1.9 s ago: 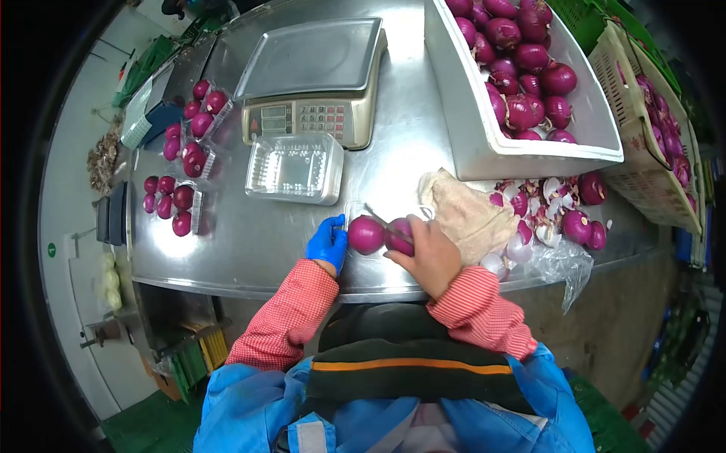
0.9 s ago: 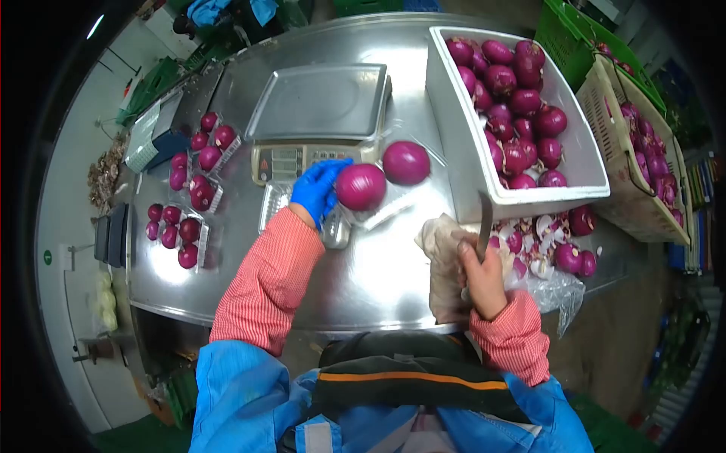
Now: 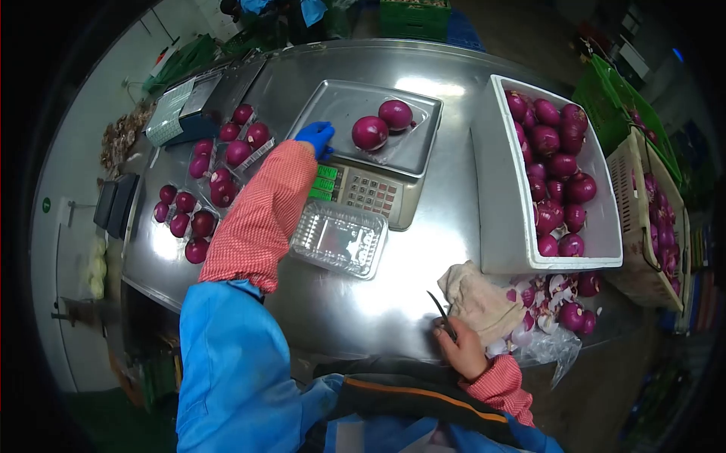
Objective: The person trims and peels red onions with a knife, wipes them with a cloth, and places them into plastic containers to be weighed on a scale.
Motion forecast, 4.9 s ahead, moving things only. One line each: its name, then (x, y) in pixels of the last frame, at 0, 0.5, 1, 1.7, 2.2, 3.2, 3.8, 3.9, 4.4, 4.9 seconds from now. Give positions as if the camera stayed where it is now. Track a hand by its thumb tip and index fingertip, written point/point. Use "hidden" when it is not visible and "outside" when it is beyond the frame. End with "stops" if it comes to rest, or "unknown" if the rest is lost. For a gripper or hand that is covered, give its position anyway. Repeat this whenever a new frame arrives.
curved knife: (444, 316) (439, 319) (426, 304) (426, 294) (456, 306) (508, 313) (512, 317) (527, 326) (583, 315) (570, 319)
clear plastic tray: (387, 131) (390, 135) (296, 96) (289, 100) (289, 100) (289, 100) hidden hidden hidden hidden
red onion: (370, 133) (378, 133) (293, 99) stops
red onion: (395, 114) (399, 115) (298, 79) (291, 88) stops
beige cloth: (482, 304) (482, 304) (482, 304) (482, 304) (489, 303) (553, 319) (595, 328) (597, 366) stops
clear plastic tray: (339, 239) (339, 239) (339, 239) (339, 239) (344, 237) (503, 288) stops
red onion: hidden hidden hidden hidden hidden hidden hidden (531, 211) (583, 305) (574, 321)
left hand: (333, 129)/(329, 125) (354, 132)/(357, 127) (277, 104)/(277, 102) (280, 124)/(278, 115) (358, 263)/(351, 260) (500, 268)/(523, 232) (520, 239)/(519, 204) (528, 234)/(527, 200) (581, 331)/(589, 281) (570, 348)/(579, 294)
right hand: (437, 332)/(439, 325) (428, 334)/(430, 330) (416, 318)/(417, 317) (416, 307)/(420, 305) (455, 313)/(460, 311) (511, 327)/(515, 323) (517, 330)/(517, 326) (527, 329)/(524, 324) (593, 320)/(602, 305) (576, 331)/(586, 316)

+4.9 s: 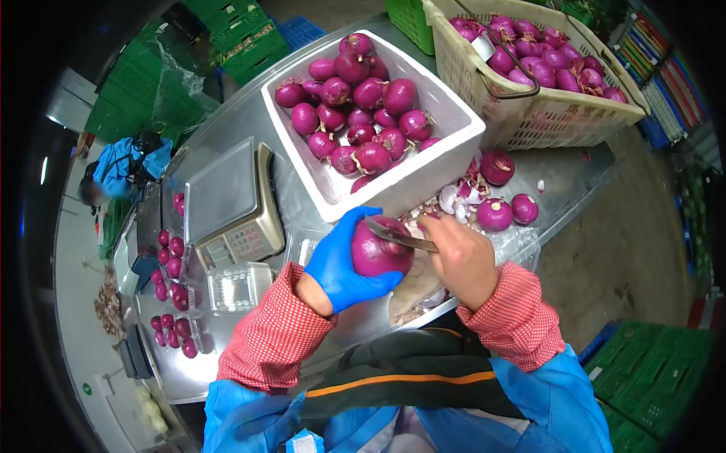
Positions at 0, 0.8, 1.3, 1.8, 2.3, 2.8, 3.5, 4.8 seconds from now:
curved knife: (408, 240) (429, 229) (441, 223) (412, 261) (416, 253) (425, 230) (414, 240) (435, 275)
red onion: (381, 247) (392, 247) (391, 242) (399, 265) (392, 252) (395, 253) (380, 276) (402, 255)
left hand: (398, 279)/(376, 214) (376, 226)/(387, 215) (396, 265)/(386, 212) (394, 273)/(403, 240) (397, 263)/(389, 217) (368, 235)/(393, 226) (366, 274)/(379, 243) (400, 260)/(402, 232)
right hand: (436, 246)/(429, 223) (415, 254)/(417, 212) (435, 239)/(431, 236) (441, 250)/(429, 233) (442, 254)/(436, 237) (417, 252)/(413, 242) (391, 284)/(386, 262) (464, 277)/(458, 258)

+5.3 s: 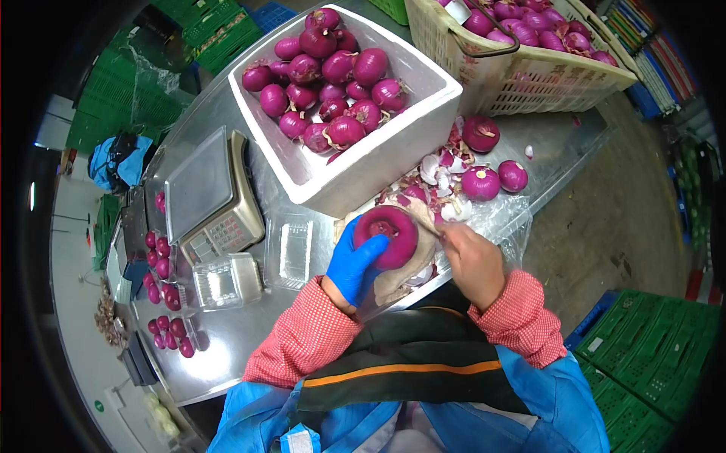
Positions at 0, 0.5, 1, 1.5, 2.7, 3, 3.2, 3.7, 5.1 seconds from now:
curved knife: (424, 225) (430, 244) (453, 212) (431, 236) (402, 260) (433, 222) (427, 244) (428, 244) (445, 202)
red onion: (385, 237) (388, 232) (392, 231) (385, 222) (392, 234) (386, 230) stops
left hand: (381, 239)/(383, 214) (392, 242)/(380, 207) (397, 241)/(383, 204) (395, 243)/(368, 201) (397, 241)/(393, 214) (385, 232)/(388, 207) (384, 225)/(390, 202) (387, 230)/(393, 211) (398, 237)/(377, 208)
right hand: (446, 248)/(443, 230) (454, 246)/(449, 227) (443, 233)/(434, 236) (450, 249)/(447, 225) (422, 239)/(422, 224) (449, 234)/(452, 206) (451, 248)/(447, 221) (454, 243)/(446, 218) (441, 218)/(432, 218)

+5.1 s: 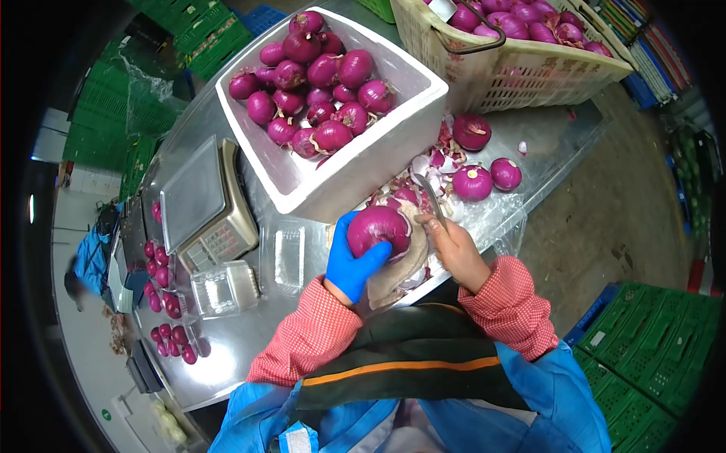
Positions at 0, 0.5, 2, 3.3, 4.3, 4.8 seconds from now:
curved knife: (434, 205) (410, 211) (421, 243) (422, 245) (436, 215) (418, 245)
red onion: (378, 233) (388, 246) (376, 230) (376, 228) (387, 237) (375, 235)
left hand: (385, 244)/(364, 214) (393, 254)/(381, 223) (366, 236)/(368, 207) (360, 241)/(373, 207) (371, 236)/(386, 211) (373, 229)/(368, 213)
right hand: (430, 222)/(422, 221) (428, 220)/(430, 206) (443, 250)/(442, 221) (432, 253)/(435, 233) (436, 224)/(442, 210) (443, 248)/(438, 223)

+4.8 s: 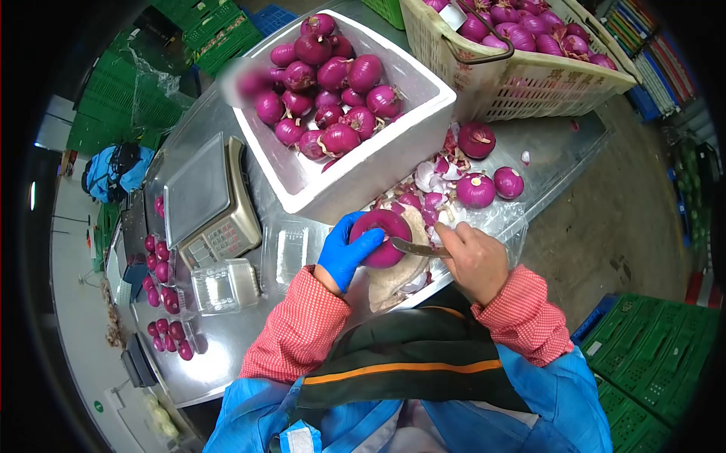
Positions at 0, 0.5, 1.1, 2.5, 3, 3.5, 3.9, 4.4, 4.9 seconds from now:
curved knife: (422, 249) (431, 212) (425, 240) (419, 246) (433, 201) (415, 243) (416, 231) (421, 212) (415, 245)
left hand: (378, 232)/(374, 216) (381, 235)/(369, 221) (374, 235)/(360, 211) (377, 236)/(372, 204) (387, 244)/(377, 214) (370, 231)/(370, 201) (385, 239)/(363, 202) (381, 232)/(378, 201) (366, 222)/(373, 204)
right hand: (446, 253)/(442, 228) (434, 228)/(428, 233) (435, 250)/(437, 225) (441, 250)/(439, 225) (428, 227)/(426, 223) (433, 251)/(430, 225) (421, 245)/(421, 230) (412, 230)/(415, 204) (431, 257)/(429, 226)

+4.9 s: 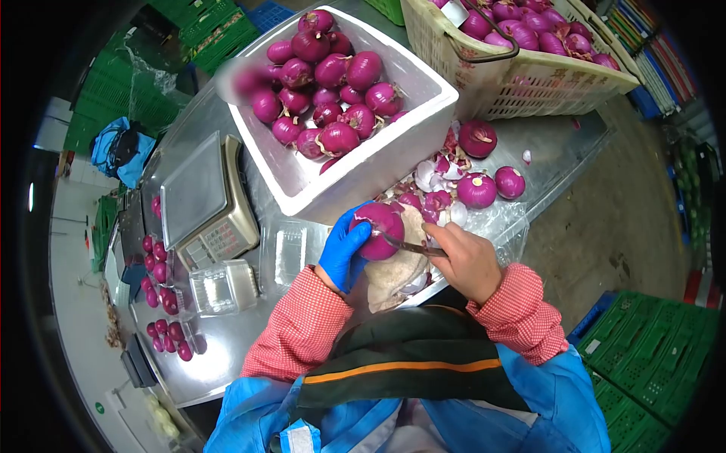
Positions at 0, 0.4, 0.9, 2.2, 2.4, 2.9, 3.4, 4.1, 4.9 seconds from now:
curved knife: (416, 248) (429, 243) (433, 209) (417, 217) (436, 207) (407, 222) (358, 225) (323, 281) (350, 269)
red onion: (375, 231) (384, 240) (386, 239) (387, 253) (380, 247) (362, 258) (323, 274) (311, 283) (280, 267)
left hand: (366, 225)/(373, 206) (388, 248)/(375, 211) (393, 250)/(381, 210) (408, 279)/(400, 223) (381, 269)/(382, 211) (353, 271)/(364, 220) (330, 301)/(321, 238) (276, 278)/(324, 255) (280, 262)/(258, 239)
right hand: (432, 259)/(430, 228) (441, 247)/(439, 220) (427, 230)/(421, 225) (426, 230)/(433, 224) (424, 236)/(429, 224) (394, 253)/(391, 234) (347, 267)/(349, 254) (354, 276)/(341, 261) (371, 275)/(374, 257)

